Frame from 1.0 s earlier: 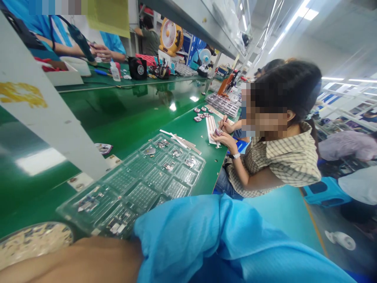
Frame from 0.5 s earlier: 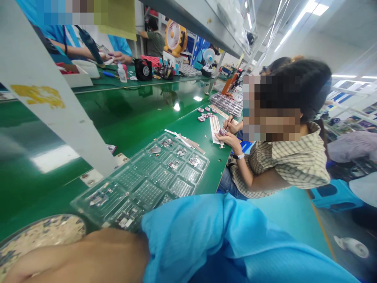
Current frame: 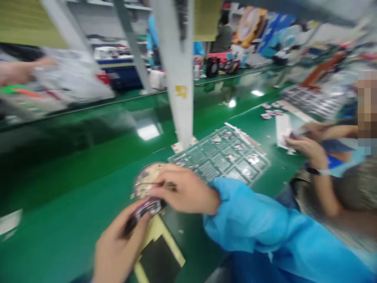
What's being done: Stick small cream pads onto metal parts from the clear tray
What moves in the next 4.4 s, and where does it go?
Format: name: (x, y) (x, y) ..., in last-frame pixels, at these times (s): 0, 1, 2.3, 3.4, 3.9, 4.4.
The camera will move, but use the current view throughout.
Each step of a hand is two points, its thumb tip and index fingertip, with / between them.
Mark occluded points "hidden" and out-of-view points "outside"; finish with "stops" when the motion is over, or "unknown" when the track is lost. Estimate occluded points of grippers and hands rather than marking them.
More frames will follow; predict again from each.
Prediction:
black tweezers: (164, 186) (161, 195) (162, 181) (154, 219) (155, 216) (161, 220)
small purple and white casing: (145, 211) (141, 213) outside stops
small purple and white casing: (181, 131) (181, 131) (171, 137) (122, 161) (164, 212) (164, 214)
right hand: (147, 195)/(150, 193) (152, 199)/(154, 199) (164, 196)/(169, 193) (147, 243)/(148, 231) (147, 243)/(149, 231) (148, 239)/(140, 243)

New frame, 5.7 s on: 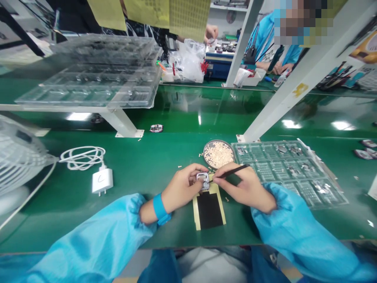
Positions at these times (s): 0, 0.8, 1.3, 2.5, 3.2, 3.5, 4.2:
black tweezers: (231, 171) (300, 149) (291, 140) (221, 182) (229, 167) (224, 172) (220, 170)
small purple and white casing: (203, 181) (204, 183) (201, 186) (201, 191) (198, 180) (205, 176) (205, 172)
left hand: (205, 180)/(206, 172) (212, 180)/(204, 176) (209, 177)/(205, 180) (203, 175)/(203, 189) (206, 177)/(206, 170) (199, 169)/(203, 165) (202, 178)/(202, 163)
right hand: (217, 181)/(216, 177) (292, 151)/(291, 148) (282, 142)/(282, 145) (214, 183)/(210, 167) (221, 173)/(220, 178) (212, 180)/(213, 181) (211, 175)/(210, 177)

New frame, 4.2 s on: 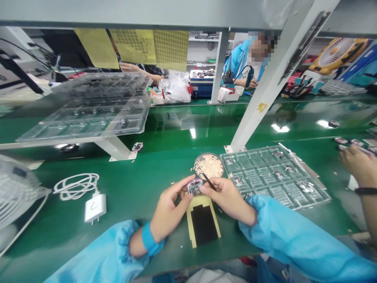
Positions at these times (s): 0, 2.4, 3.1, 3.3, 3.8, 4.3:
black tweezers: (209, 182) (213, 183) (208, 181) (211, 184) (216, 186) (238, 189)
small purple and white casing: (196, 186) (200, 188) (202, 187) (203, 189) (202, 191) (197, 185)
small metal circuit board: (196, 186) (200, 188) (202, 187) (203, 189) (202, 191) (197, 185)
right hand: (201, 188)/(201, 190) (202, 195)/(202, 183) (201, 190)/(202, 186) (202, 192)/(204, 188) (207, 190)/(209, 187) (230, 192)/(222, 192)

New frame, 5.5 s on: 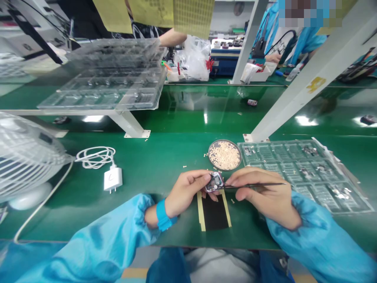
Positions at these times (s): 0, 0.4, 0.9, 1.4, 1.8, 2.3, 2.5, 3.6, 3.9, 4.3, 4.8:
black tweezers: (253, 186) (254, 188) (254, 190) (258, 199) (260, 205) (262, 205) (259, 209) (222, 170) (242, 161) (241, 158) (256, 160)
small purple and white casing: (214, 182) (215, 183) (215, 183) (214, 181) (215, 180) (214, 180) (215, 180) (217, 170) (229, 164) (226, 161) (227, 171)
small metal circuit board: (214, 182) (215, 183) (215, 183) (214, 181) (215, 180) (214, 180) (215, 180) hidden hidden hidden (227, 171)
left hand: (211, 174)/(220, 176) (213, 177)/(218, 173) (215, 178)/(218, 175) (212, 176)/(217, 171) stops
right hand: (233, 195)/(234, 187) (231, 201)/(232, 191) (230, 197)/(232, 192) (231, 206)/(230, 197) (229, 208)/(226, 199) (229, 209)/(230, 200) (230, 214)/(229, 205) (211, 181)/(216, 173) (222, 176)/(228, 168) (224, 172)/(228, 165) (243, 157)/(237, 159)

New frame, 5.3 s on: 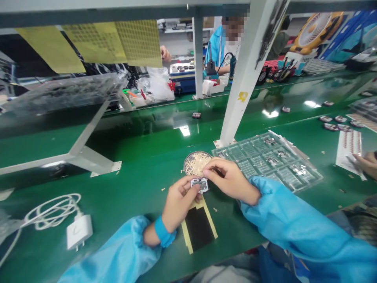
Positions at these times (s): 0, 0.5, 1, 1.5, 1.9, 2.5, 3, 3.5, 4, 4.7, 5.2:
black tweezers: (217, 171) (213, 181) (210, 182) (208, 181) (216, 169) (217, 172) (213, 177) (215, 163) (205, 186) (213, 183) (209, 187)
small purple and white casing: (199, 185) (192, 188) (191, 185) (190, 183) (193, 182) (193, 179) (158, 145) (150, 149) (135, 156) stops
small purple and white casing: (196, 116) (196, 116) (196, 116) (196, 116) (196, 116) (196, 116) (196, 116) (185, 119) (176, 182) (181, 200) (182, 204)
small metal circuit board: (199, 185) hidden hidden hidden (197, 182) (195, 178) hidden hidden hidden hidden hidden
yellow sheet with black pads: (199, 225) (199, 225) (199, 225) (199, 225) (199, 225) (199, 225) (199, 225) (199, 225) (199, 225) (198, 214) (192, 217)
left hand: (202, 184)/(201, 181) (199, 185)/(200, 180) (196, 187)/(200, 179) (197, 185)/(200, 179) (195, 183)/(199, 177) (197, 179)/(198, 175) (159, 143)/(153, 136) (187, 122)/(185, 115) (188, 179)/(187, 173) (188, 194)/(187, 191) (189, 199)/(190, 196)
right hand: (205, 172)/(204, 173) (202, 186)/(201, 183) (204, 185)/(201, 184) (206, 182)/(200, 183) (210, 170)/(207, 171) (209, 174)/(208, 174) (206, 179)/(211, 182) (207, 170)/(207, 174) (200, 195)/(200, 189) (203, 193)/(203, 189) (203, 198)/(201, 194)

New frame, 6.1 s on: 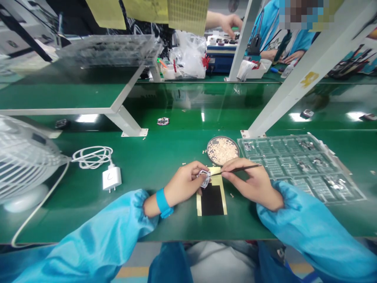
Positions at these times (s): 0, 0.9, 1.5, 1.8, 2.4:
black tweezers: (237, 170) (234, 172) (236, 171) (235, 172) (244, 176)

